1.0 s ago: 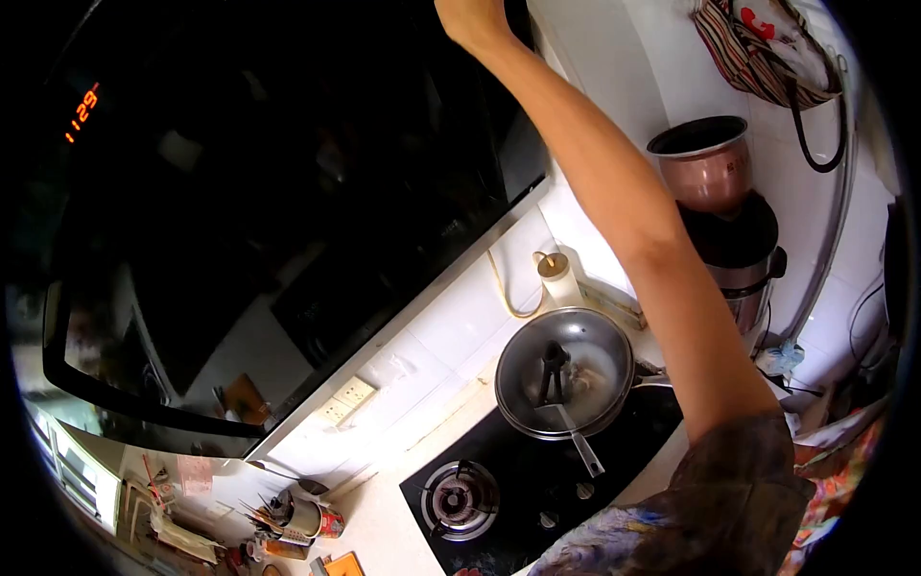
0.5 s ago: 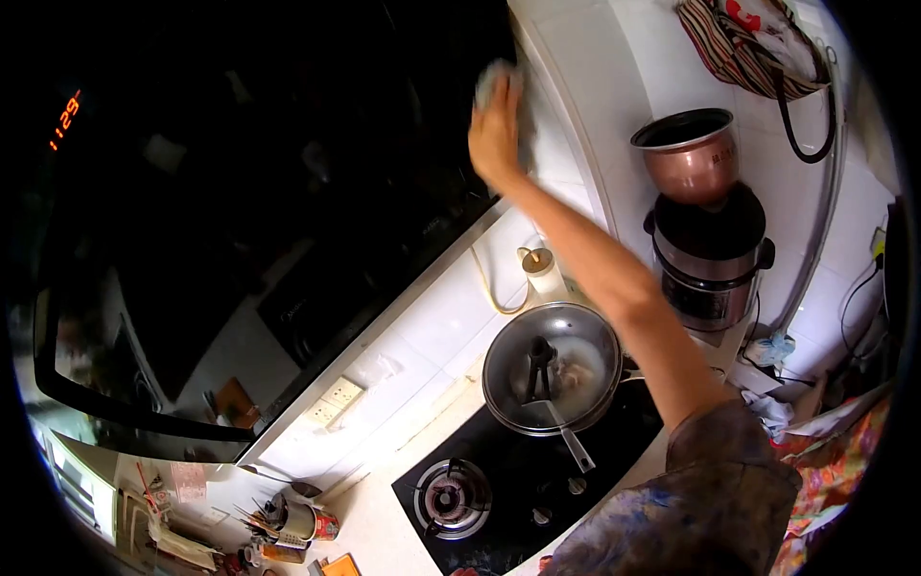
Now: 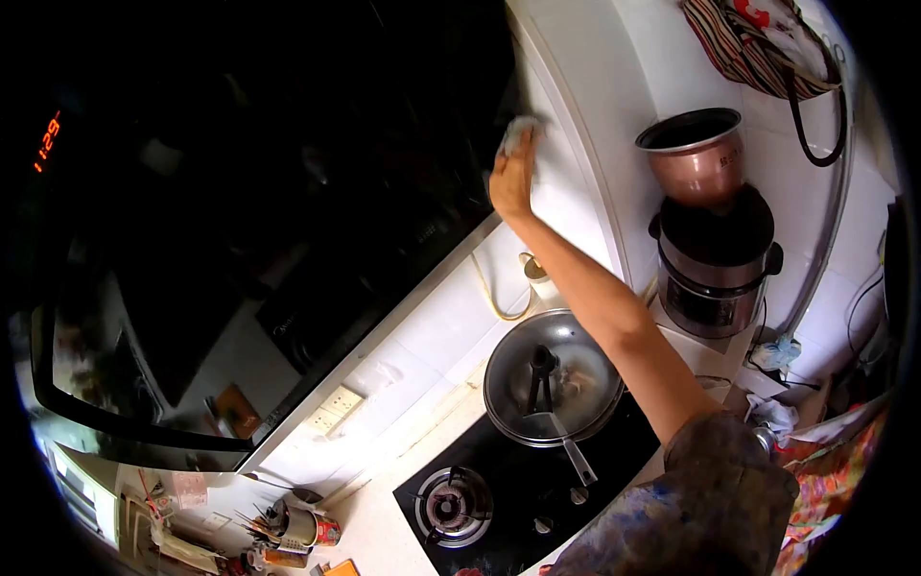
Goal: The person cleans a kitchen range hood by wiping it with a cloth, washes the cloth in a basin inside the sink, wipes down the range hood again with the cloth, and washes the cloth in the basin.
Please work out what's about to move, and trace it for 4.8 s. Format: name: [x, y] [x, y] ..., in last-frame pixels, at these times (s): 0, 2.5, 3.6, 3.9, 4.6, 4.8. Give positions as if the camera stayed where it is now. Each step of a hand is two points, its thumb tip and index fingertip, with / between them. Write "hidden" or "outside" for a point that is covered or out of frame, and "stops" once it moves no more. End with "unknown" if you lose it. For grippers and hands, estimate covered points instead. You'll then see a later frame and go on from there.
grey cleaning cloth: [520, 134] hidden [356, 113] [431, 187] [241, 415] [204, 423]

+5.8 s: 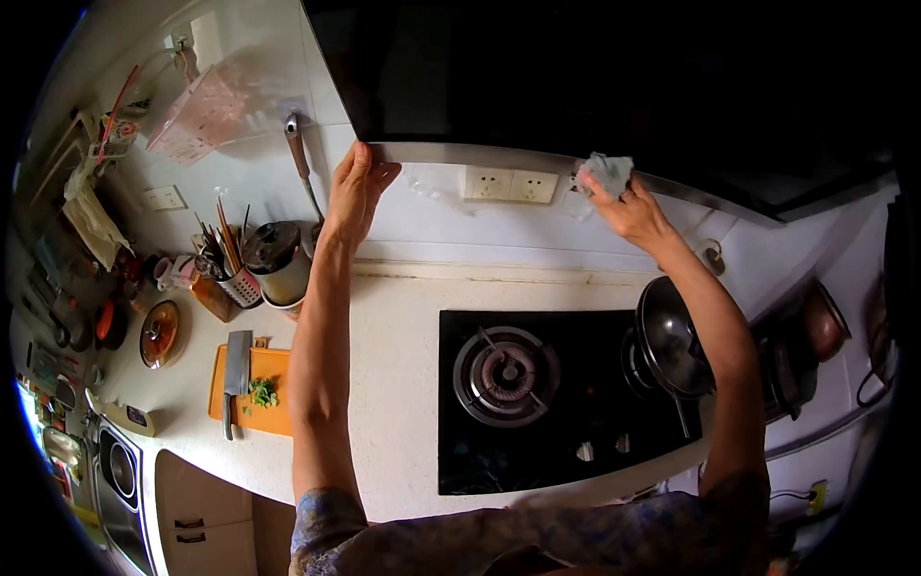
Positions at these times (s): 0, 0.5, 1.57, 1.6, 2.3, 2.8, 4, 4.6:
grey cleaning cloth: [607, 173] [394, 158] [612, 181] [635, 185] [713, 199] [750, 211] [773, 229] [669, 196]
left hand: [362, 142]/[388, 135] [355, 137]/[386, 137] [346, 140]/[368, 133] [345, 140]/[368, 133] [338, 137]/[361, 129] [328, 137]/[351, 133] [322, 139]/[339, 135] [338, 142]/[350, 138]
right hand: [607, 199]/[588, 184] [429, 178]/[419, 171] [621, 201]/[616, 197] [639, 204]/[632, 195] [697, 197]/[716, 191] [748, 208]/[752, 218] [777, 231]/[769, 220] [677, 197]/[665, 188]

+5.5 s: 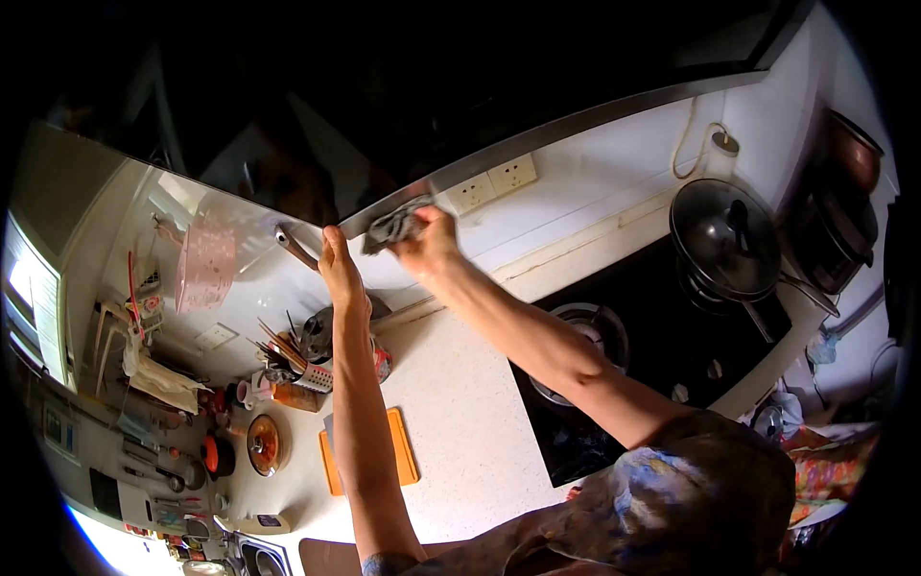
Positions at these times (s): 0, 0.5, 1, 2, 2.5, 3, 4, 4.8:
grey cleaning cloth: [394, 225] [616, 126] [735, 90] [507, 186] [595, 286] [471, 527] outside [269, 575]
left hand: [327, 224]/[351, 233] [316, 232]/[332, 228] [315, 237]/[318, 233] [326, 229]/[332, 227] [325, 252]/[333, 246] [455, 552]/[450, 523] outside outside
right hand: [418, 209]/[399, 207] [631, 116]/[620, 107] [745, 84]/[739, 80] [531, 177]/[521, 177] [631, 266]/[607, 257] [487, 530]/[465, 535] outside [273, 571]/[263, 563]

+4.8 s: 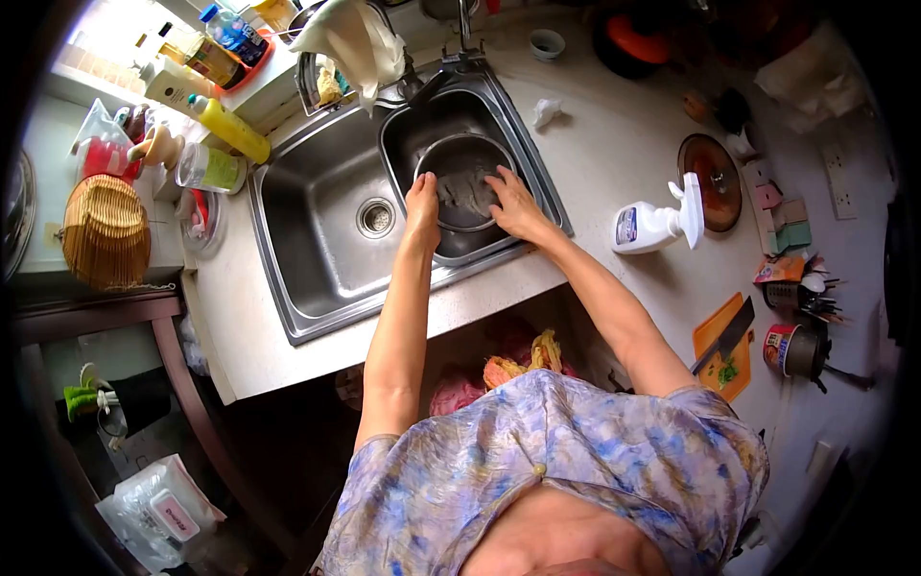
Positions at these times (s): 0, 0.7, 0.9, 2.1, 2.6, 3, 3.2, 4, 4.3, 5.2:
grey cleaning cloth: [465, 194] [450, 193] [445, 200] [448, 187] [458, 196] [449, 192] [447, 190] [457, 184] [446, 199] [448, 195]
left hand: [429, 171]/[436, 170] [429, 158]/[454, 164] [443, 159]/[461, 166] [440, 156]/[461, 163] [443, 176]/[448, 179] [434, 156]/[454, 161] [439, 157]/[456, 171] [435, 161]/[460, 169] [445, 156]/[461, 166] [434, 157]/[457, 165]
right hand: [491, 209]/[488, 174] [447, 200]/[445, 171] [433, 205]/[433, 174] [437, 187]/[446, 176] [470, 193]/[469, 176] [434, 196]/[438, 179] [437, 180]/[449, 165] [451, 198]/[444, 187] [430, 209]/[440, 175] [450, 197]/[442, 184]

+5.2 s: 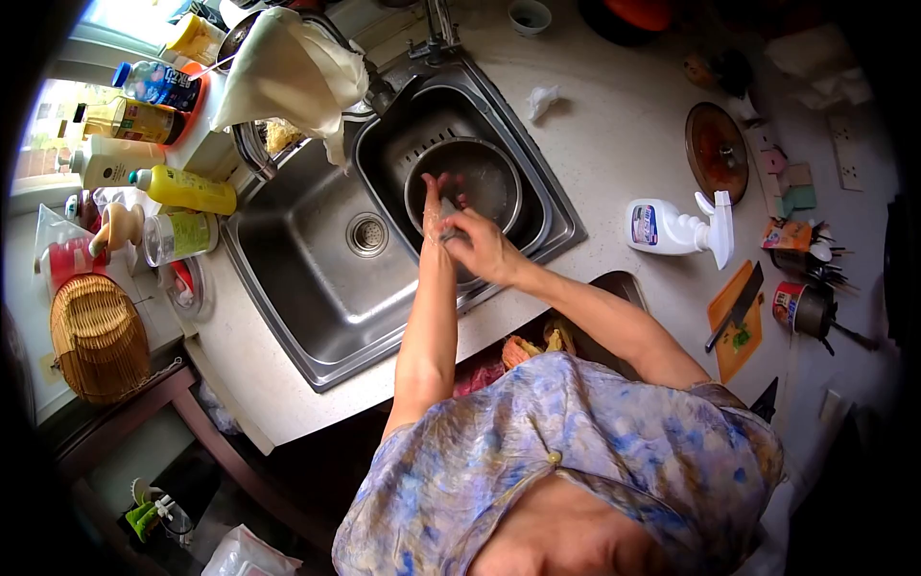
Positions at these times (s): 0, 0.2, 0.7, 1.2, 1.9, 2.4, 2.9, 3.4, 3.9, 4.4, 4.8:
grey cleaning cloth: [449, 220] [449, 228] [449, 198] [450, 191] [452, 195] [454, 198] [461, 208] [468, 219] [380, 257] [340, 312] [356, 322]
left hand: [423, 175]/[448, 175] [433, 173]/[454, 182] [410, 178]/[432, 182] [417, 173]/[457, 177] [477, 222]/[473, 214] [472, 207]/[456, 197] [456, 212]/[450, 208] [460, 213]/[454, 209] [396, 269]/[374, 223] [350, 317]/[339, 299] [345, 306]/[342, 298]
right hand: [454, 230]/[443, 217] [441, 241]/[444, 221] [479, 204]/[469, 179] [462, 208]/[455, 188] [463, 207]/[429, 191] [458, 205]/[458, 195] [466, 221]/[464, 220] [473, 242]/[466, 242] [388, 278]/[379, 231] [351, 318]/[355, 294] [371, 351]/[371, 325]

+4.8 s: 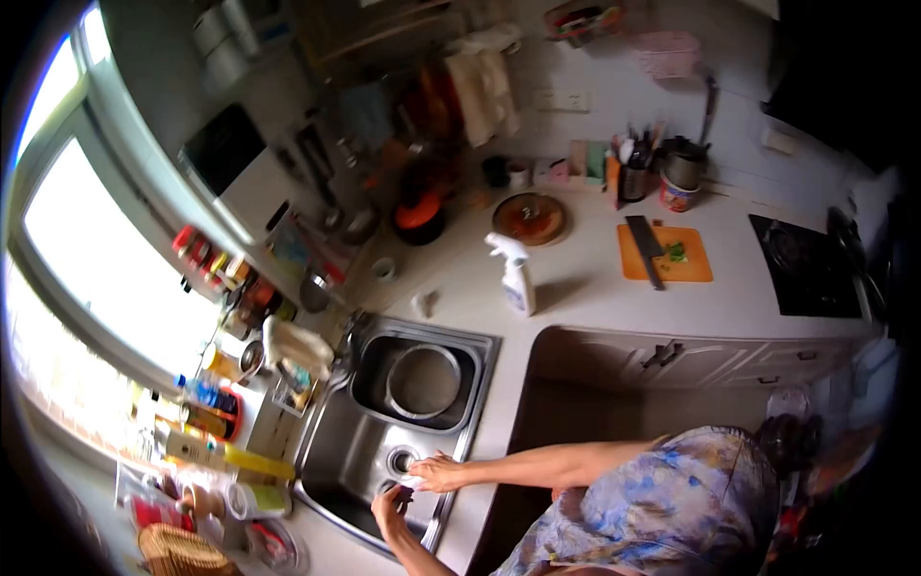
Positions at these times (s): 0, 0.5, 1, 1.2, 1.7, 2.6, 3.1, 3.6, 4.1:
grey cleaning cloth: [407, 485] [630, 364] hidden hidden hidden hidden [850, 320] [846, 253] [854, 215]
left hand: [397, 485]/[393, 483] [580, 383]/[569, 357] [722, 275]/[697, 245] unknown
right hand: [421, 489]/[415, 476] [647, 364]/[632, 355] unknown

